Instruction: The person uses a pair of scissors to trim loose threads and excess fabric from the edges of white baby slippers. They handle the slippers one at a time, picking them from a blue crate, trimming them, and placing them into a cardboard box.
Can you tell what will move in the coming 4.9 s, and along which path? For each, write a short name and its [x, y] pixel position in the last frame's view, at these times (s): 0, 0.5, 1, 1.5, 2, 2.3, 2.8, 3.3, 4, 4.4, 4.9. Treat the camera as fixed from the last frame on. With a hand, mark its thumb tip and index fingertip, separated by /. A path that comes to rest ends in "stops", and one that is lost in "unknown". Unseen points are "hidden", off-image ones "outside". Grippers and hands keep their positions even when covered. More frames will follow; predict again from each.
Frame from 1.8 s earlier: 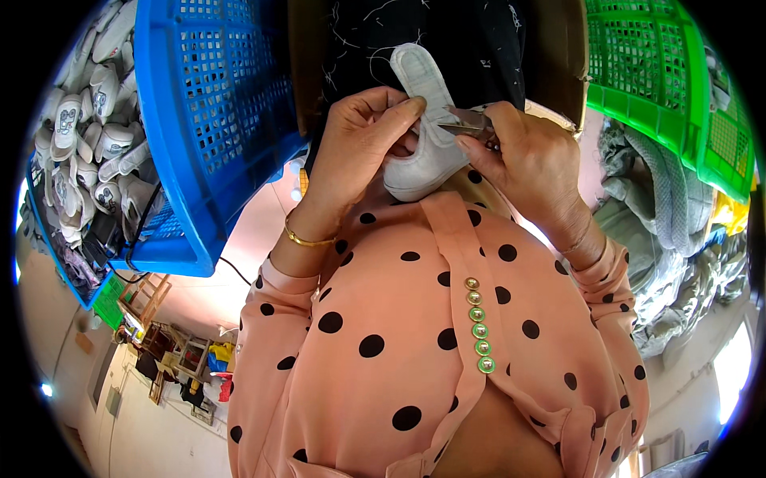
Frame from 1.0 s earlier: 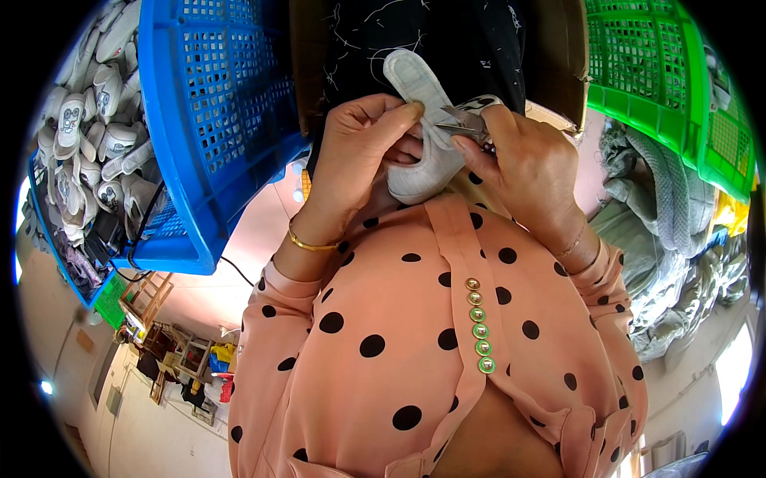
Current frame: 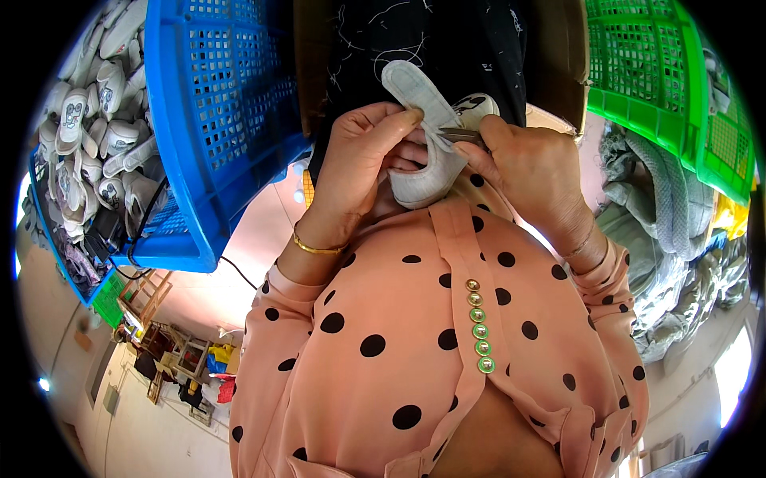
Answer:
white baby slipper with tractor print: [439, 153] [440, 153] [441, 153] [443, 154] [444, 154] [442, 153] [445, 153] [447, 168] [457, 144] stops
metal thread scissors: [468, 136] [463, 135] [470, 134] [465, 135] [466, 132] [481, 119] [480, 115] [485, 126] [487, 89] [492, 86] [494, 85]
left hand: [411, 111]/[420, 122] [410, 110]/[420, 124] [409, 110]/[420, 122] [413, 110]/[424, 124] [413, 110]/[424, 121] [412, 110]/[424, 121] [418, 117]/[431, 121] [421, 119]/[430, 127] [439, 130]/[441, 107] [443, 134]/[450, 119] [444, 126]/[440, 114]
right hand: [456, 153]/[498, 149] [449, 148]/[485, 148] [461, 148]/[493, 144] [455, 149]/[495, 146] [453, 146]/[483, 139] [456, 142]/[482, 120] [482, 89]/[502, 69] [471, 126]/[475, 112] [467, 104]/[461, 126] [471, 95]/[459, 120] [473, 94]/[467, 117]

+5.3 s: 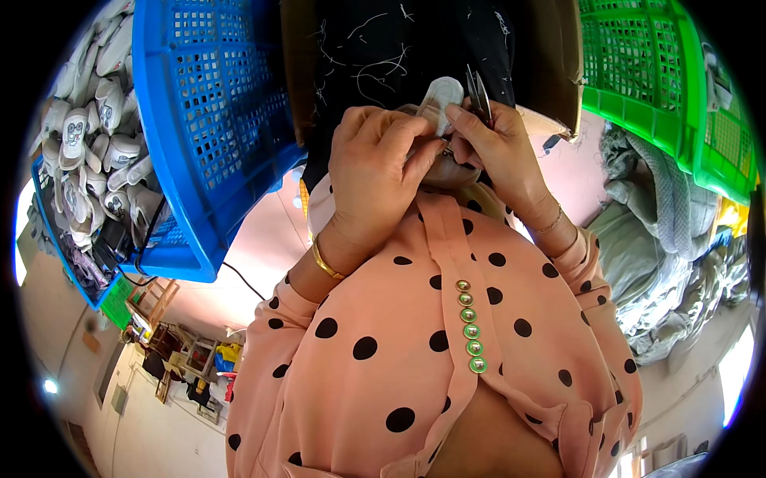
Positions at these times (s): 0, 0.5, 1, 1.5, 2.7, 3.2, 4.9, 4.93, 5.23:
white baby slipper with tractor print: [438, 155] [440, 157] [427, 152] [432, 153] [432, 154] [417, 151] [414, 172] stops
metal thread scissors: [480, 98] [479, 99] [466, 94] [466, 92] [457, 92] [459, 91] [458, 138] [458, 137] [450, 137]
left hand: [435, 146]/[426, 132] [430, 136]/[426, 132] [400, 110]/[398, 109] [425, 123]/[426, 110] [429, 156]/[421, 142] [341, 86]/[330, 79] [404, 120]/[414, 116] stops
right hand: [450, 111]/[451, 134] [448, 109]/[451, 131] [444, 103]/[445, 129] [448, 99]/[451, 123] [435, 99]/[446, 125] [434, 95]/[446, 126] [448, 162]/[484, 134] [447, 160]/[483, 134] [441, 156]/[474, 131]

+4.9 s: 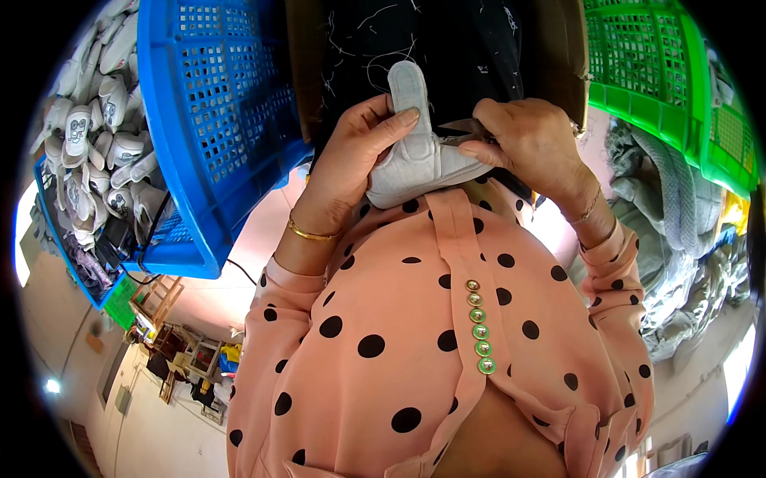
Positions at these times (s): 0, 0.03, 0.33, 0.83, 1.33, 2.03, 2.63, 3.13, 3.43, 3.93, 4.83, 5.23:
white baby slipper with tractor print: [425, 165] [425, 165] [425, 164] [425, 164] [417, 169] [425, 160] [421, 164] [428, 166] [424, 164] [434, 174] [437, 175] [423, 171]
metal thread scissors: [469, 130] [469, 130] [461, 129] [456, 129] [415, 160] [462, 130] [455, 127] [463, 98] [457, 130] [448, 126] [436, 116] [417, 128]
left hand: [415, 112]/[424, 109] [414, 112]/[424, 108] [413, 112]/[423, 107] [416, 115]/[424, 111] [411, 105]/[418, 120] [402, 105]/[419, 99] [399, 111]/[415, 102] [408, 113]/[425, 106] [387, 111]/[405, 98] [394, 115]/[415, 107] [394, 118]/[412, 110] [395, 113]/[406, 105]
right hand: [459, 154]/[494, 127] [458, 153]/[493, 126] [452, 148]/[485, 124] [449, 146]/[483, 128] [427, 150]/[425, 122] [447, 143]/[483, 127] [436, 139]/[475, 127] [446, 117]/[463, 112] [443, 147]/[487, 137] [441, 147]/[490, 125] [429, 135]/[463, 107] [420, 143]/[438, 118]

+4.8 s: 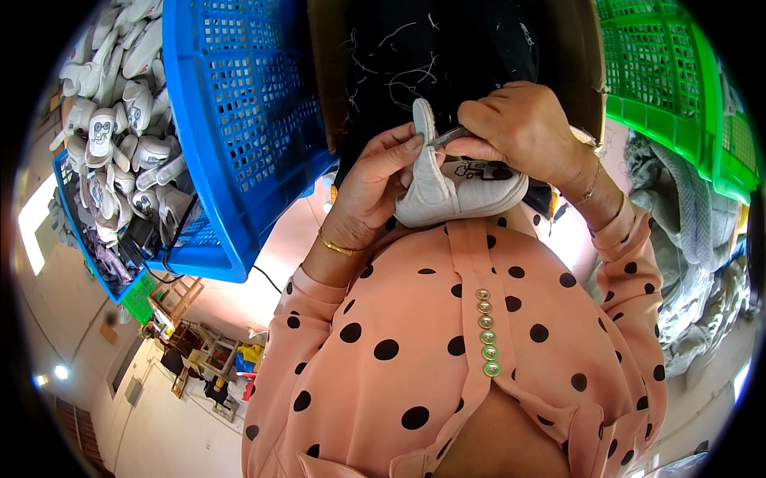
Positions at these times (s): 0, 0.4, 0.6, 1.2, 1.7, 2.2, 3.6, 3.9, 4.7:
white baby slipper with tractor print: [457, 191] [443, 188] [451, 168] [483, 127] [489, 105] [500, 101] [465, 180] [457, 186] [461, 187]
metal thread scissors: [456, 135] [438, 147] [494, 102] [564, 80] [579, 95] [567, 77] [515, 152] [511, 160] [492, 160]
left hand: [416, 136]/[434, 128] [417, 132]/[428, 124] [418, 128]/[422, 130] [400, 92]/[403, 55] [481, 137]/[483, 107] [493, 121]/[500, 97] [452, 165]/[462, 161] stops
right hand: [449, 154]/[482, 126] [441, 162]/[458, 137] [482, 101]/[486, 102] [513, 89]/[501, 82] [540, 88]/[527, 96] [531, 75]/[522, 93] [479, 164]/[473, 158] [478, 167]/[477, 160] [476, 176]/[518, 162]

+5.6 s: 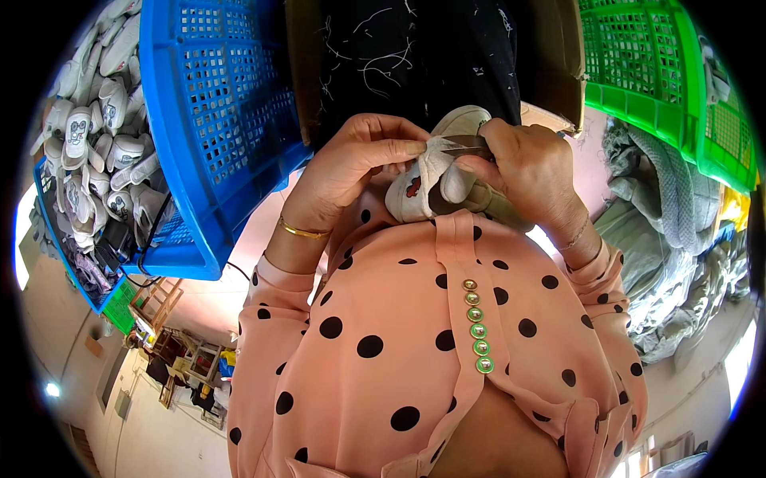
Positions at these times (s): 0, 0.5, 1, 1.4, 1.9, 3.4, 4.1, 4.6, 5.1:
white baby slipper with tractor print: [438, 170] [438, 171] [437, 171] [437, 170] [437, 171] [443, 160] [443, 147] [449, 108] [451, 107]
metal thread scissors: [469, 146] [460, 139] [458, 135] [465, 149] [463, 151] [466, 103] [496, 109] [503, 122] [495, 127]
left hand: [421, 145]/[431, 142] [422, 146]/[433, 142] [428, 144]/[435, 142] [428, 143]/[435, 140] [430, 145]/[437, 143] [426, 135]/[424, 127] [415, 139]/[418, 124] [413, 150]/[428, 138] [420, 135]/[425, 122]
right hand: [457, 164]/[498, 148] [458, 155]/[494, 135] [456, 153]/[480, 132] [462, 169]/[492, 141] [461, 169]/[491, 149] [455, 114]/[453, 118] [474, 114]/[477, 135] [472, 133]/[463, 144] [464, 138]/[451, 140]

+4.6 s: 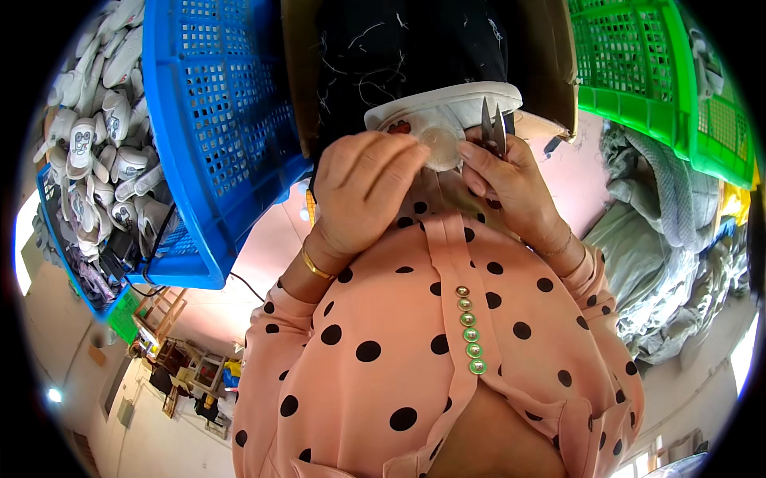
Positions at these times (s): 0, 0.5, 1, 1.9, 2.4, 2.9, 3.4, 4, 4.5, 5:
white baby slipper with tractor print: [440, 119] [442, 119] [451, 101] [454, 63] [450, 146] [469, 138] [443, 179] [447, 174] [450, 179] [444, 183]
metal thread scissors: [493, 131] [486, 136] [500, 124] [546, 113] [507, 105] [490, 98] [495, 121] [498, 116] [498, 135] [477, 139]
left hand: [407, 162]/[420, 150] [414, 147]/[418, 135] [393, 122]/[384, 101] [413, 101]/[422, 102] [427, 116]/[417, 96] [463, 170]/[460, 144] [447, 150]/[458, 135] [453, 136]/[456, 126] [444, 150]/[451, 139] [434, 139]/[437, 133]
right hand: [463, 144]/[455, 154] [456, 148]/[444, 151] [464, 131]/[450, 131] [519, 112]/[489, 128] [496, 120]/[507, 102] [489, 111]/[509, 104] [495, 136]/[508, 135] [486, 128]/[505, 124] [502, 149]/[532, 136] [483, 148]/[514, 135]

